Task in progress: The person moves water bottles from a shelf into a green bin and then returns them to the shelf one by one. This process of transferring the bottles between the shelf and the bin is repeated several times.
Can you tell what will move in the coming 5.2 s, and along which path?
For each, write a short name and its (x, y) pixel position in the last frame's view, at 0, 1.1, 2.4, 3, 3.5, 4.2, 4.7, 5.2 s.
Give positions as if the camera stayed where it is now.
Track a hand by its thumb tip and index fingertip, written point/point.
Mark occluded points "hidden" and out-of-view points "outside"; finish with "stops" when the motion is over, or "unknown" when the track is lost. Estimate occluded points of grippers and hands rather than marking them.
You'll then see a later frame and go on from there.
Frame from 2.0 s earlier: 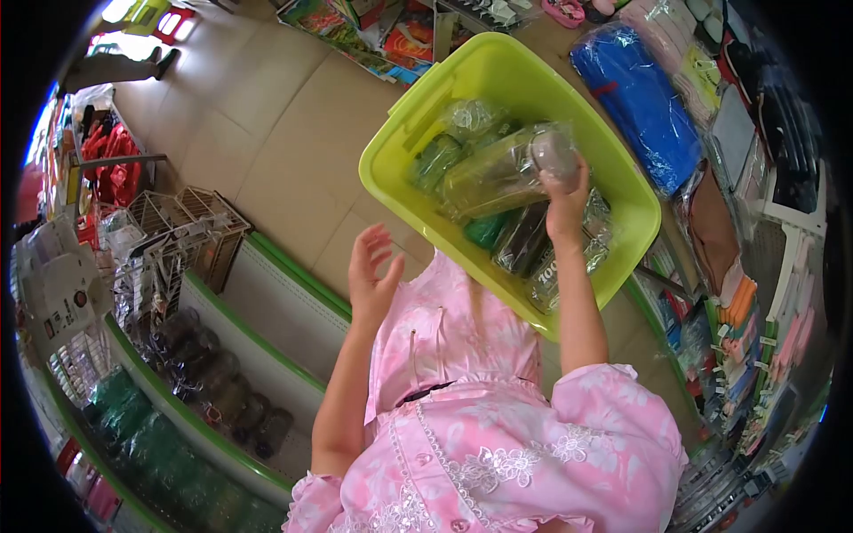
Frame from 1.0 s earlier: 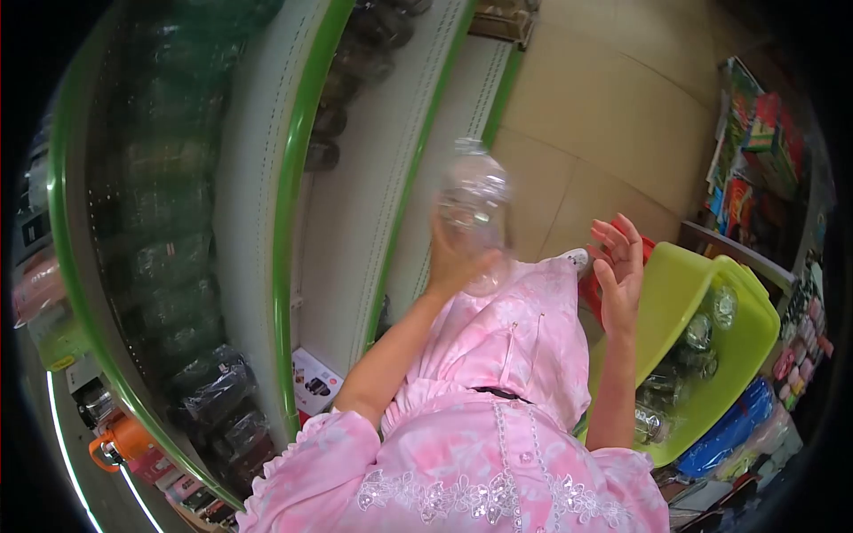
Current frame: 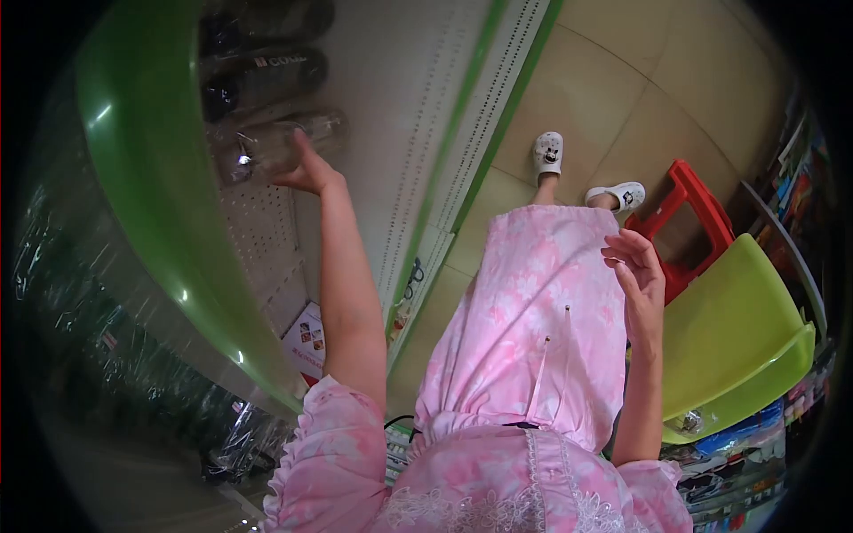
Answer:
clear bottle with dusty pink lid: (280, 147) (280, 176) stops
clear bottle with dusty pink lid: hidden hidden (712, 508) (723, 529) (732, 532) (420, 531) (290, 257) (288, 200)
left hand: (300, 133)/(270, 165) (483, 166)/(433, 151) (712, 461)/(750, 448) (717, 502)/(762, 443) (699, 497)/(773, 433) (462, 376)/(417, 325) (276, 221)/(259, 228) (253, 195)/(235, 222)
right hand: (615, 267)/(620, 233) (647, 319)/(661, 290) (713, 469)/(713, 465) (708, 503)/(728, 469) (712, 492)/(764, 440) (485, 362)/(494, 325) (498, 324)/(519, 272) (500, 321)/(517, 272)

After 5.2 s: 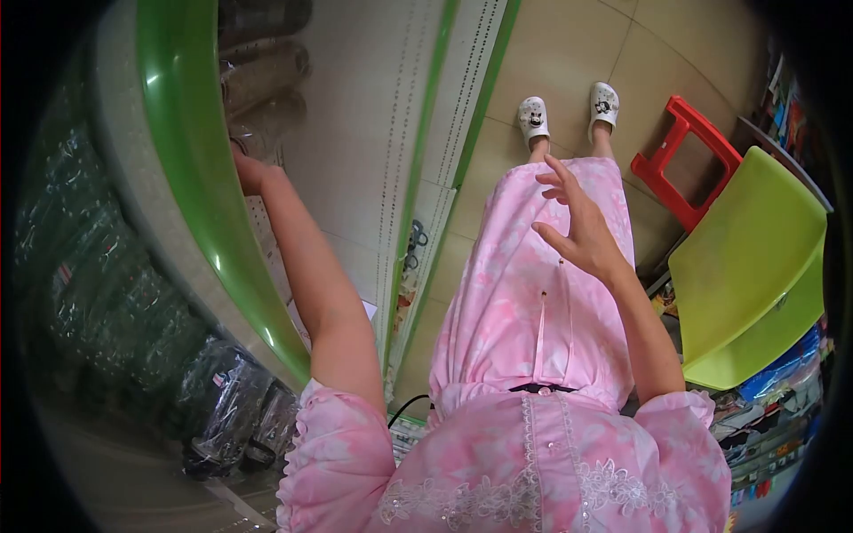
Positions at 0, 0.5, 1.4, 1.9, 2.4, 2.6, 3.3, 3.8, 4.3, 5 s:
clear bottle with dusty pink lid: (267, 123) (240, 78) stops
clear bottle with olive lid: (751, 221) (751, 221) (751, 221) (751, 221) (751, 221) (749, 218) (772, 256) hidden hidden hidden
clear bottle with light blue lid: (779, 201) (779, 201) (779, 201) (779, 201) (779, 201) (779, 201) (779, 201) (779, 201) (779, 201) (804, 241)
left hand: (228, 144)/(208, 183) (335, 131)/(309, 160) (781, 259)/(783, 228) (791, 329)/(800, 320) unknown
right hand: (539, 226)/(552, 157) (571, 239)/(600, 172) (743, 300)/(745, 302) (729, 284)/(710, 295) (760, 237)/(750, 241) (762, 211)/(737, 230) (778, 269)/(766, 244) (818, 318)/(808, 289) (768, 225)/(746, 214) (797, 251)/(788, 225)

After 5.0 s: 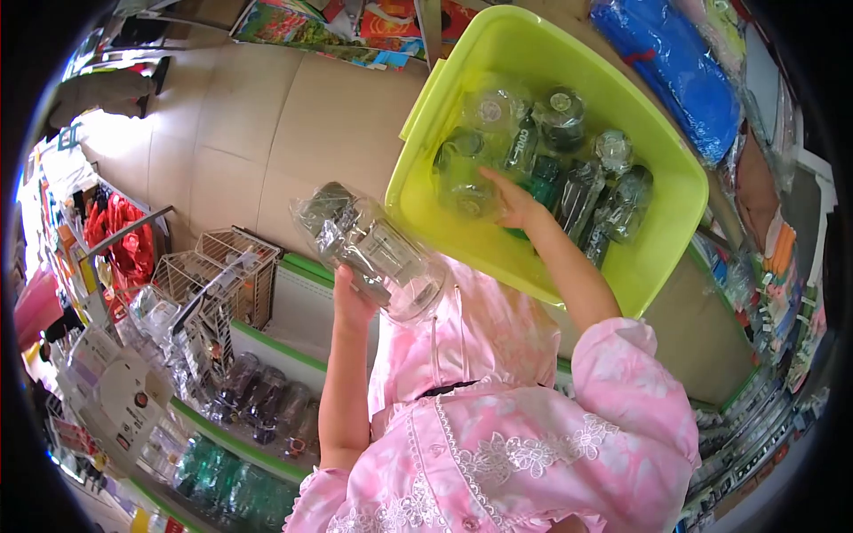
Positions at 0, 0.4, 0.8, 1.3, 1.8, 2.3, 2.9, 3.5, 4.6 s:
clear bottle with olive lid: (373, 253) (418, 279) (400, 339) (406, 405) (442, 419) (434, 407) (441, 413) (448, 443) (421, 437)
clear bottle with light blue lid: (464, 171) (512, 231) (367, 372) (367, 455) (388, 480) (353, 441) (364, 431) (398, 428) (423, 437)
left hand: (338, 269)/(360, 239) (386, 327)/(404, 289) (368, 406)/(366, 360) (390, 469)/(383, 438) (421, 479)/(416, 455) (415, 439)/(404, 434) (413, 422)/(408, 428) (415, 435)/(413, 437) (431, 443)/(424, 456)
right hand: (478, 180)/(466, 175) (535, 261)/(512, 231) (429, 373)/(393, 309) (401, 430)/(369, 399) (411, 459)/(388, 428) (392, 425)/(362, 407) (391, 417)/(364, 411) (416, 414)/(392, 416) (435, 421)/(413, 425)

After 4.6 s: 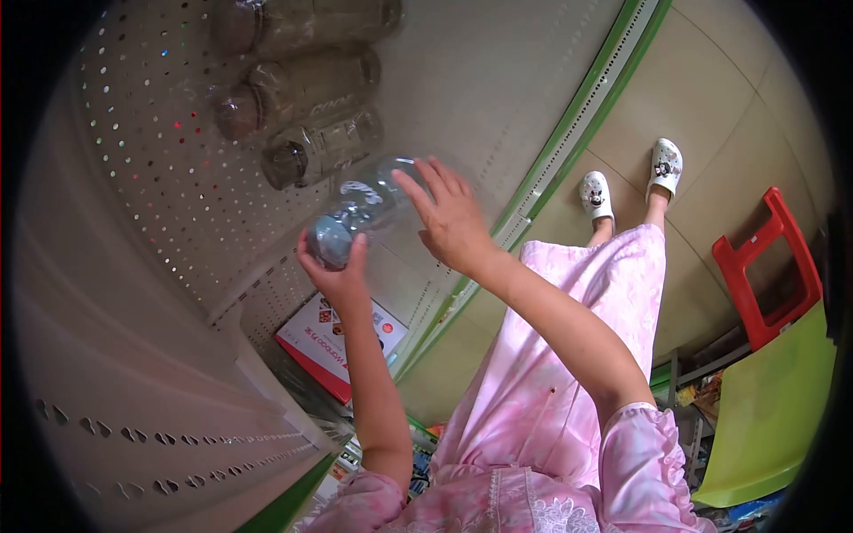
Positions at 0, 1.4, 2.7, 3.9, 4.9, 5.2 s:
clear bottle with light blue lid: (367, 207) (312, 206) (410, 191) stops
smoky gray bottle with black lid: hidden hidden outside (735, 482) hidden hidden
clear bottle with dark green lid: hidden hidden (810, 399) (810, 399) (808, 377) hidden
left hand: (359, 239)/(308, 229) (339, 195)/(336, 188) (644, 451)/(658, 427) unknown
right hand: (431, 224)/(403, 174) (513, 308)/(514, 278) (707, 530)/(723, 530) (719, 485)/(722, 467) unknown

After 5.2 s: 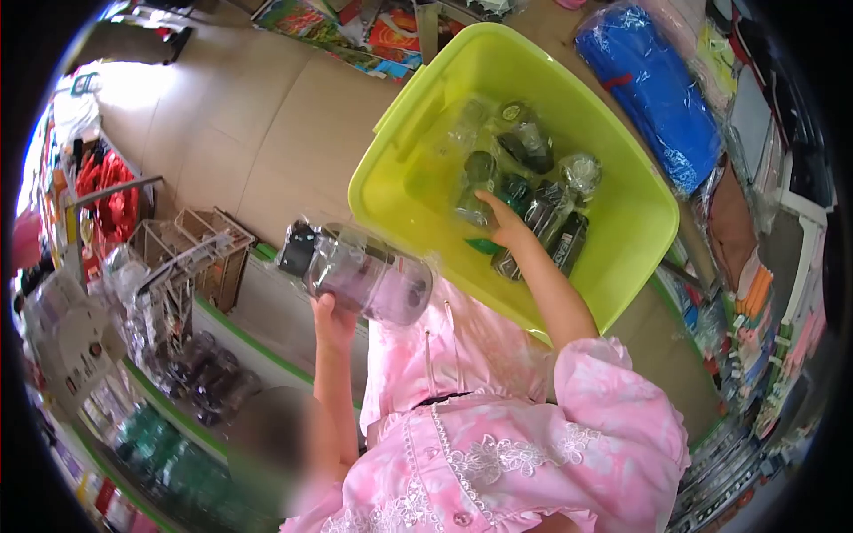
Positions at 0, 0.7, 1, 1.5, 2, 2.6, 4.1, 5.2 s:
smoky gray bottle with black lid: (357, 272) (355, 407) (378, 413) (390, 445) (373, 441) (374, 443) (374, 441) hidden
clear bottle with dark green lid: (477, 189) (456, 304) (421, 324) (448, 371) (444, 364) (429, 378) (388, 454) hidden
left hand: (327, 298)/(327, 257) (354, 410)/(335, 393) (375, 416)/(367, 416) (384, 446)/(389, 457) (370, 437)/(372, 453) (380, 441)/(384, 450) (385, 458)/(385, 471) (463, 404)/(447, 403)
right hand: (479, 191)/(475, 192) (474, 354)/(458, 321) (438, 359)/(429, 325) (454, 397)/(448, 364) (450, 392)/(444, 361) (439, 398)/(423, 371) (446, 412)/(425, 405) (473, 411)/(453, 401)

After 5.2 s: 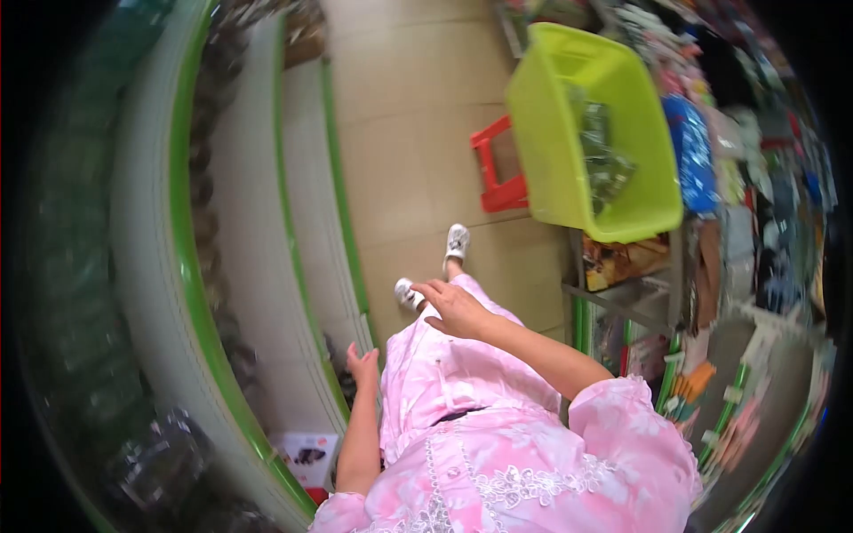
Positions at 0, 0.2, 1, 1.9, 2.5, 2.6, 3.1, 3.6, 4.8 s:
clear bottle with white lid: hidden (559, 96) (559, 96) (559, 96) (560, 97) (561, 93) (628, 97) (570, 58) (317, 315)
left hand: (374, 352)/(352, 344) (352, 359)/(336, 352) (454, 220)/(441, 202) (552, 48)/(559, 28) (550, 51)/(559, 34) (550, 50)/(560, 32) (594, 54)/(591, 25) (581, 57)/(524, 14) (313, 328)/(286, 297)
right hand: (431, 322)/(417, 288) (489, 324)/(490, 286) (568, 230)/(580, 219) (539, 99)/(557, 117) (540, 98)/(541, 118) (547, 99)/(544, 111) (627, 118)/(619, 118) (561, 129)/(571, 87) (376, 317)/(337, 272)

